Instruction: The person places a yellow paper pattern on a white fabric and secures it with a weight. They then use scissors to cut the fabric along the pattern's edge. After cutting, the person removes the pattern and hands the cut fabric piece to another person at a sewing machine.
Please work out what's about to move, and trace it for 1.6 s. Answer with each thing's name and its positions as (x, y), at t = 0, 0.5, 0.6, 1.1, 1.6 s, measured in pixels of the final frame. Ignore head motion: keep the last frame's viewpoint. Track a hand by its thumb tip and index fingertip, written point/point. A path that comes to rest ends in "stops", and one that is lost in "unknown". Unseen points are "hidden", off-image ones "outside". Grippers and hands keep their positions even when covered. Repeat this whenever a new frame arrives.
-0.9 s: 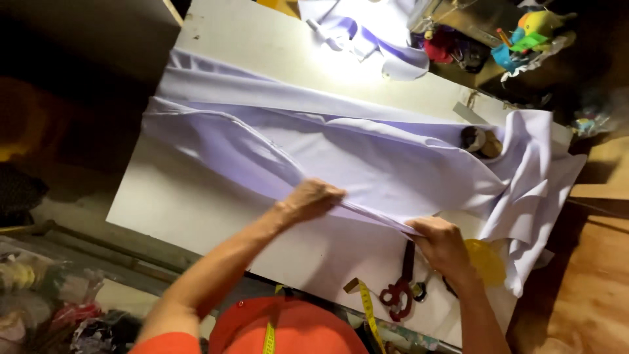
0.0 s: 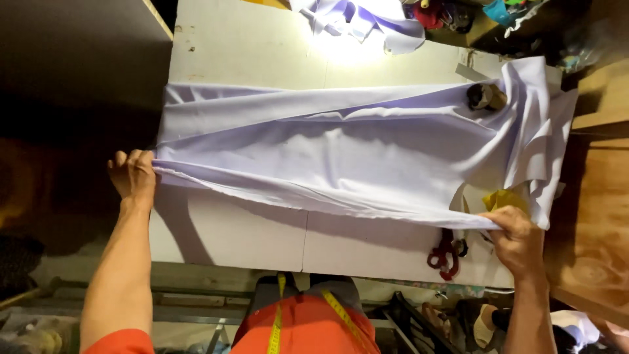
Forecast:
large white fabric: (344, 157) (332, 92) (321, 107) (325, 163) (313, 181)
right hand: (482, 222)/(481, 212) (579, 171)/(574, 169) (549, 191)/(549, 204) (449, 242)/(435, 232) (442, 261)/(435, 255)

